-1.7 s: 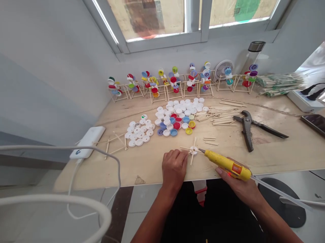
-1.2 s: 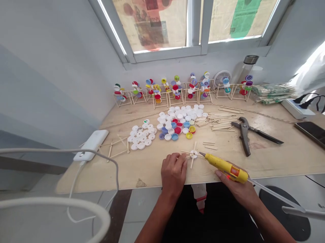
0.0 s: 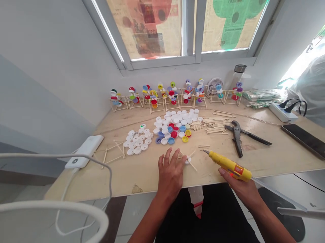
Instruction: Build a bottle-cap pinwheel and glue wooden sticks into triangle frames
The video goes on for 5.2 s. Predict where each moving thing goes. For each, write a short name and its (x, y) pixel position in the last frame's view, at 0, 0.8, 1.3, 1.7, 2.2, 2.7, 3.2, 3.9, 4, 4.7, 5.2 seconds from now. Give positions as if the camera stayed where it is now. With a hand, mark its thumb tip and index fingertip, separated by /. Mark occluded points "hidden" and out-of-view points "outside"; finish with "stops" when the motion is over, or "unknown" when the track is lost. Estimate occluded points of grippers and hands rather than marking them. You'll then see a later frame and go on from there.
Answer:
yellow hot glue gun: (230, 165) (239, 163) (239, 164) (238, 164) (235, 166) (220, 178) (218, 179) (217, 178) stops
short wooden stick: (204, 145) (204, 145) (206, 147) (206, 148) (183, 157) (184, 163) stops
left hand: (179, 167)/(187, 158) (204, 147)/(205, 149) (203, 148)/(204, 148) (202, 146)/(203, 147) (190, 155)/(187, 157) (190, 162)/(188, 165) stops
right hand: (219, 168)/(221, 168) (229, 165)/(228, 166) unknown

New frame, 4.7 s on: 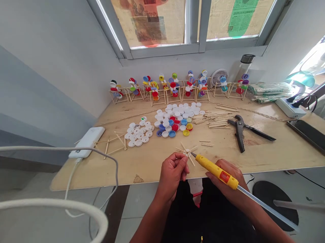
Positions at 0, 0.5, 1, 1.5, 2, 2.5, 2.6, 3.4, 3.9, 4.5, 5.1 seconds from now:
yellow hot glue gun: (217, 171) (216, 171) (222, 165) (226, 161) (226, 162) (225, 161) (224, 161) (221, 161) stops
left hand: (190, 156)/(187, 159) (190, 155)/(187, 159) (185, 157)/(183, 160) (183, 162)/(182, 164) (180, 153)/(179, 155) (179, 156)/(179, 158) (178, 156)/(179, 158) (179, 158)/(180, 159) stops
right hand: (208, 173)/(215, 177) (206, 172)/(213, 175) (211, 167)/(214, 170) (214, 164)/(214, 160) (213, 165)/(213, 161) (212, 164)/(212, 162) stops

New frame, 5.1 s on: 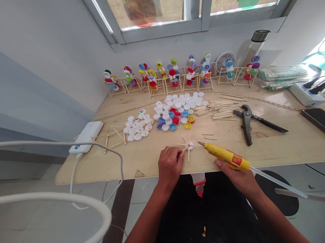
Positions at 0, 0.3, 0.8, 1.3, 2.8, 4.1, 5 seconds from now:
yellow hot glue gun: (226, 156) (227, 156) (226, 156) (226, 156) (227, 156) (255, 153) (224, 171)
short wooden stick: (208, 134) (208, 134) (208, 134) (208, 134) (208, 134) (206, 133) (190, 157)
left hand: (182, 152)/(182, 156) (181, 152)/(182, 156) (182, 151)/(183, 155) (183, 153)/(184, 154) (186, 153)/(186, 150) (202, 135)/(203, 139) (192, 160)/(191, 156)
right hand: (215, 160)/(215, 158) (215, 160)/(215, 158) (214, 160)/(215, 159) (215, 160)/(215, 159) (216, 159)/(217, 158) (239, 153)/(238, 152) (212, 174)/(222, 178)

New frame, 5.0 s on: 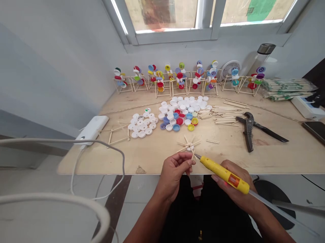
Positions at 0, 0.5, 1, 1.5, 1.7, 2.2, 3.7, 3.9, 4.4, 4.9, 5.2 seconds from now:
yellow hot glue gun: (224, 174) (225, 173) (224, 175) (223, 173) (223, 173) (223, 169) (226, 164) stops
short wooden stick: (192, 157) (193, 156) (192, 156) (192, 156) (192, 156) (192, 156) (184, 150) stops
left hand: (195, 161)/(193, 157) (195, 161)/(194, 156) (195, 161)/(194, 156) (194, 160)/(193, 156) (194, 160)/(193, 156) (193, 160)/(193, 156) (181, 153)/(186, 152) stops
right hand: (213, 175)/(222, 180) (214, 172)/(222, 179) (214, 173)/(224, 180) (213, 172)/(223, 179) (213, 172)/(223, 179) (214, 169)/(223, 176) (214, 166)/(220, 170) (214, 166)/(220, 170) (214, 166)/(221, 172) (214, 166)/(220, 171) (214, 167)/(219, 170)

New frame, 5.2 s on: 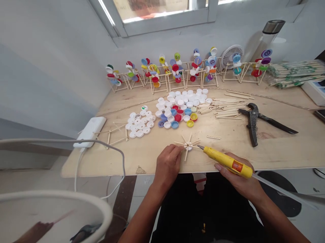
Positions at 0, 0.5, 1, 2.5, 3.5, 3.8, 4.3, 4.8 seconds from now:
yellow hot glue gun: (228, 162) (227, 161) (233, 163) (270, 155) (222, 176) (216, 180) (220, 180) (217, 178)
white bottle cap with stick spokes: (188, 146) (189, 146) (182, 148) (184, 146) stops
short wooden stick: (214, 137) (214, 137) (214, 137) (218, 136) (185, 159) (183, 159) stops
left hand: (179, 152)/(186, 150) (179, 153)/(187, 150) (180, 160)/(180, 157) (215, 136)/(213, 140) (187, 162)/(187, 161) (186, 161)/(187, 161) stops
right hand: (215, 165)/(221, 168) (216, 165)/(220, 166) (219, 165)/(218, 160) (249, 153)/(250, 156) (208, 175)/(216, 179) (208, 176)/(212, 178) (211, 177)/(214, 179) (208, 176)/(215, 179)

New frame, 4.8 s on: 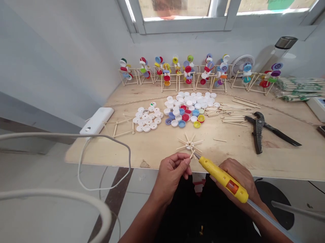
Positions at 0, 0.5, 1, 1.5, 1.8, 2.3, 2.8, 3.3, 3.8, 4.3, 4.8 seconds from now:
yellow hot glue gun: (223, 179) (224, 178) (223, 177) (222, 176) (246, 169) (241, 173) (238, 172) (238, 172) (238, 172) (238, 171) (236, 170)
short wooden stick: (192, 155) (192, 154) (192, 154) (191, 154) (184, 150) (185, 147) (182, 146) stops
left hand: (193, 158)/(192, 158) (193, 159)/(192, 158) (193, 159)/(192, 158) (192, 157)/(192, 157) (184, 153)/(185, 153) (181, 150)/(182, 151) (180, 149)/(180, 151) (179, 149)/(179, 152) (178, 148)/(180, 152) (179, 148)/(180, 153) (183, 155)/(182, 156)
right hand: (215, 176)/(220, 180) (214, 176)/(221, 179) (215, 175)/(221, 179) (213, 176)/(222, 179) (227, 167)/(234, 172) (224, 170)/(230, 174) (221, 170)/(229, 174) stops

